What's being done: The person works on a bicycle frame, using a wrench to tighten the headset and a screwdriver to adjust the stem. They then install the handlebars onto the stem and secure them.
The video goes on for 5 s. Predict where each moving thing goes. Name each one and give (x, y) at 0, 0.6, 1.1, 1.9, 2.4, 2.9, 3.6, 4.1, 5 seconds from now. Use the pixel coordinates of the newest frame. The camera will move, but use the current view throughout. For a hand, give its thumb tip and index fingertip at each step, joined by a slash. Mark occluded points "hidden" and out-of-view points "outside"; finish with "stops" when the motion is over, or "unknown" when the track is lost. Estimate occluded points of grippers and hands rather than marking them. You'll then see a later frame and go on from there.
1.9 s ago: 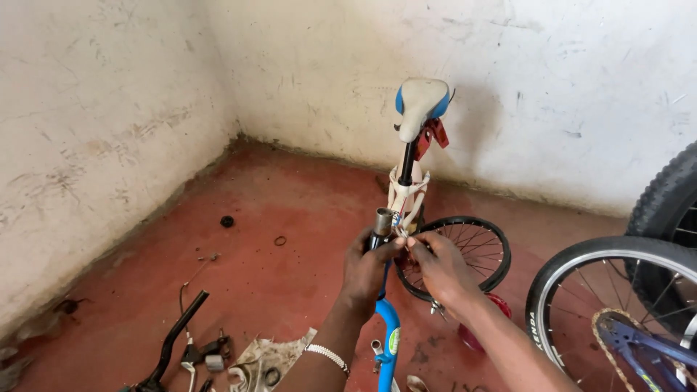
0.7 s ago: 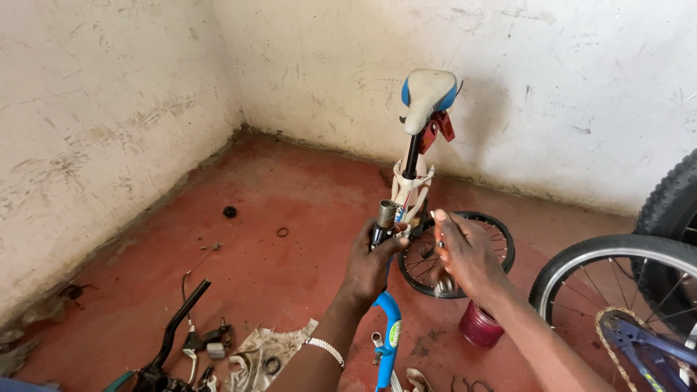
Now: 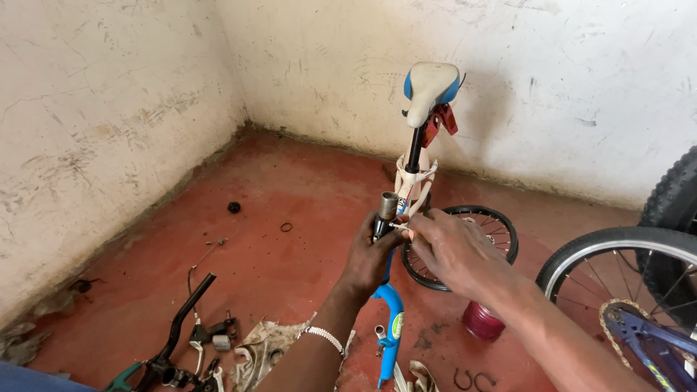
red folding hex key set: (444, 266) (444, 272) (461, 269) (415, 260) (448, 275) hidden hidden (446, 285) hidden
right hand: (420, 239)/(415, 239) (408, 223)/(421, 233) (423, 211)/(423, 250) (416, 231)/(418, 237) (414, 227)/(416, 239) (413, 229)/(416, 240) (399, 238)/(414, 229) (402, 235)/(414, 256) (408, 232)/(413, 240)

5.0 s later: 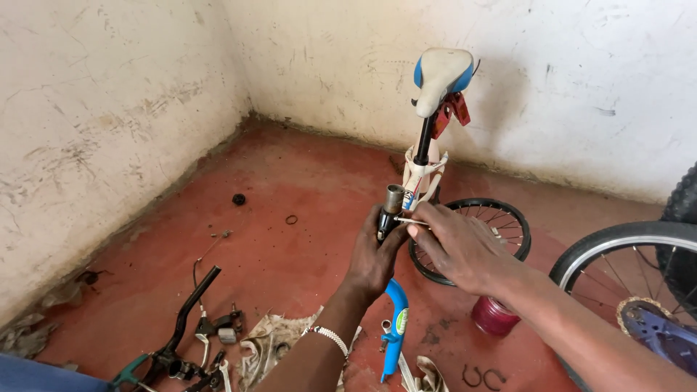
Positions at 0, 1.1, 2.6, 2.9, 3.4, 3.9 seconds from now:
red folding hex key set: hidden hidden (454, 265) (460, 281) (466, 258) (466, 259)
blue and white bicycle frame with fork and saddle: (406, 204) (410, 202) (414, 203) (416, 204) (410, 207) (407, 219)
left hand: (414, 224)/(409, 217) (414, 235)/(408, 213) (416, 232)/(406, 211) (424, 239)/(412, 213) (429, 225)/(405, 217) (427, 295)/(405, 279)
right hand: (417, 225)/(423, 233) (415, 226)/(415, 233) (420, 199)/(424, 230) (409, 210)/(421, 222) (398, 208)/(408, 205) (408, 204)/(406, 209)

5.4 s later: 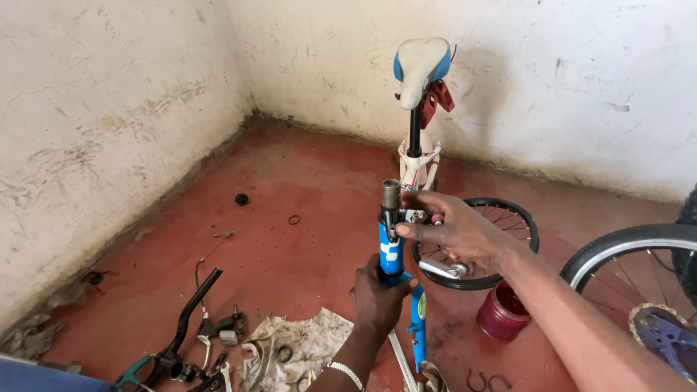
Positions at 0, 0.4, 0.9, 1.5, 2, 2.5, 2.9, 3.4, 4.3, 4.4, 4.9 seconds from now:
red folding hex key set: (452, 265) (467, 281) (459, 286) (443, 271) (480, 337) (465, 308) (453, 302) (450, 329) (456, 359) (449, 368) outside
blue and white bicycle frame with fork and saddle: (397, 218) (398, 217) (397, 216) (413, 212) (409, 209) (399, 212) (396, 211) (409, 213) (399, 216) stops
left hand: (416, 287)/(399, 268) (412, 283)/(398, 271) (414, 284)/(395, 275) (417, 253)/(400, 237) (413, 241)/(397, 237) (404, 239)/(391, 236) (403, 241)/(390, 237) (419, 243)/(403, 241) (366, 275)/(356, 281) (349, 292)/(345, 303) (326, 359)/(351, 389)
right hand: (400, 237)/(397, 205) (384, 243)/(396, 237) (384, 244)/(394, 242) (400, 254)/(401, 212) (465, 289)/(460, 285) (481, 259)/(499, 270) (456, 266)/(452, 267) (441, 285)/(431, 287) (462, 286)/(471, 297) (454, 291)/(464, 303) (301, 363)/(312, 364)

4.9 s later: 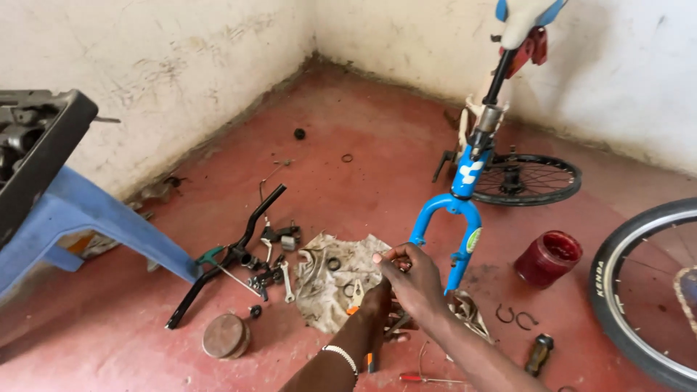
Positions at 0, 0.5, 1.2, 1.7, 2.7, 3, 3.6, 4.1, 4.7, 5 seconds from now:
red folding hex key set: (399, 322) (397, 322) (416, 291) (400, 301) stops
black headset spacer ring: (333, 264) (333, 264) (338, 258) (328, 257) (380, 213) (456, 178) hidden outside outside outside
left hand: (388, 271)/(406, 298) (368, 291)/(374, 294) (334, 268)/(337, 263) (333, 262)/(329, 262) (375, 218)/(383, 218) (455, 185)/(464, 191) unknown
right hand: (380, 261)/(386, 265) (381, 279)/(382, 280) (365, 273)/(369, 271) (349, 281)/(353, 280) (393, 215)/(394, 207) (465, 212)/(468, 166) unknown

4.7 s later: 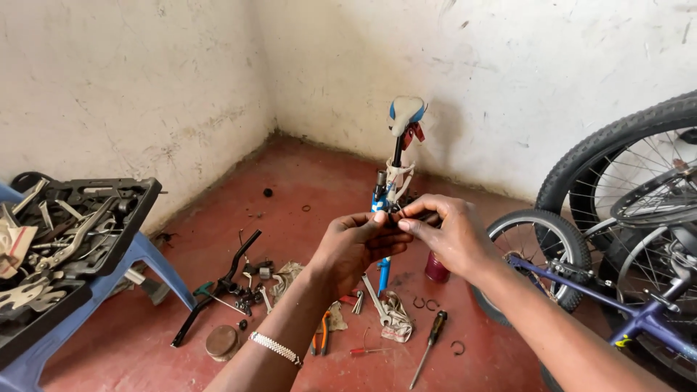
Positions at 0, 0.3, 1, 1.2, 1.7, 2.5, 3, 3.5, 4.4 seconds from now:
black headset spacer ring: (392, 219) (396, 215) (397, 214) (399, 210) (400, 210) (398, 214) (400, 216) (412, 216) (398, 211)
left hand: (383, 212)/(388, 223) (386, 211)/(387, 217) (398, 219)/(397, 218) (402, 221)/(402, 218) (400, 219)/(401, 215) (405, 223)/(404, 216) (408, 227)/(407, 218) (416, 230)/(414, 221) (401, 205)/(400, 198)
right hand: (404, 225)/(402, 214) (407, 216)/(411, 209) (400, 205)/(403, 208) (406, 203)/(410, 208) (405, 200)/(410, 204) (399, 208)/(405, 212) (399, 208)/(404, 217) (408, 204)/(409, 206) (401, 209)/(402, 214)

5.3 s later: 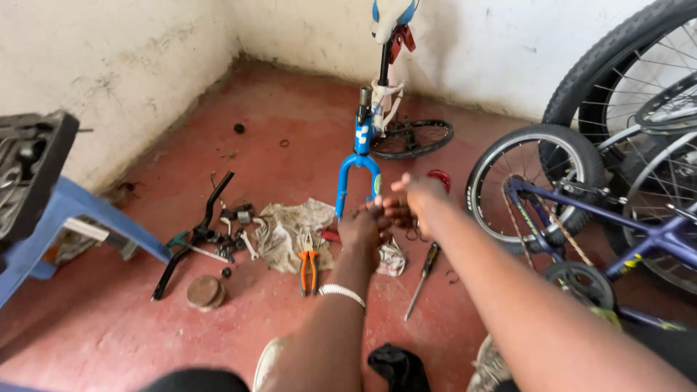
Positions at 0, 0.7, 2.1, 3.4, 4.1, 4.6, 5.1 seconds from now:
black headset spacer ring: (390, 207) hidden (375, 133) (367, 148) (372, 146) stops
small stained white rag: (390, 259) (387, 218) (345, 148) (341, 116) (354, 114) (354, 106) (379, 117)
left hand: (377, 201)/(376, 204) (371, 225)/(374, 228) (362, 114)/(370, 115) (354, 122)/(358, 115) (351, 134)/(353, 112) (354, 143)/(359, 131) (370, 133)/(372, 142)
right hand: (411, 175)/(394, 191) (410, 238)/(410, 240) (382, 150)/(367, 137) (360, 145)/(362, 159) (359, 136)/(366, 140) (372, 128)/(375, 154) (391, 130)/(401, 147)

